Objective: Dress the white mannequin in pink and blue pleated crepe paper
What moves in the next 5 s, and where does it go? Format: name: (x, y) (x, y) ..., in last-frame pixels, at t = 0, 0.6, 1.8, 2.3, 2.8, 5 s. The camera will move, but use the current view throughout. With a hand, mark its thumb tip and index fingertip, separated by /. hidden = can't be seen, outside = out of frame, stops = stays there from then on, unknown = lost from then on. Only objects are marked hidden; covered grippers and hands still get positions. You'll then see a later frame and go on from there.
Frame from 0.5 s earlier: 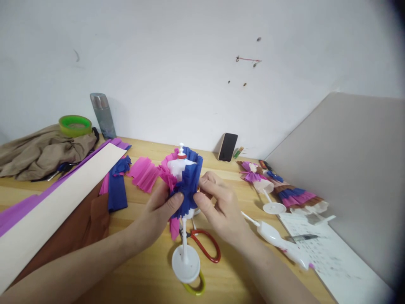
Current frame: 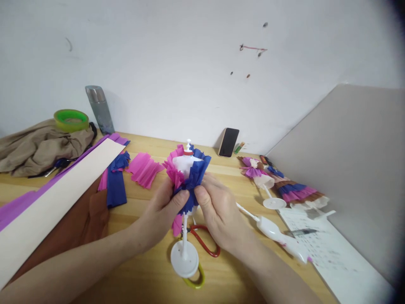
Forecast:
white mannequin on a stand: (187, 201) (183, 198) (185, 208) (185, 214) (186, 211) (187, 204)
blue pleated crepe paper: (196, 177) (191, 175) (187, 177) (184, 186) (184, 187) (195, 177)
pink pleated crepe paper: (175, 173) (167, 175) (175, 177) (176, 190) (177, 189) (179, 182)
left hand: (190, 188)/(190, 173) (185, 188)/(184, 172) (187, 178)/(189, 172) (179, 166)/(188, 183) unknown
right hand: (195, 183)/(191, 202) (187, 184)/(185, 199) (185, 180)/(190, 196) (181, 185)/(180, 193) (182, 186)/(179, 194) (187, 189)/(182, 196)

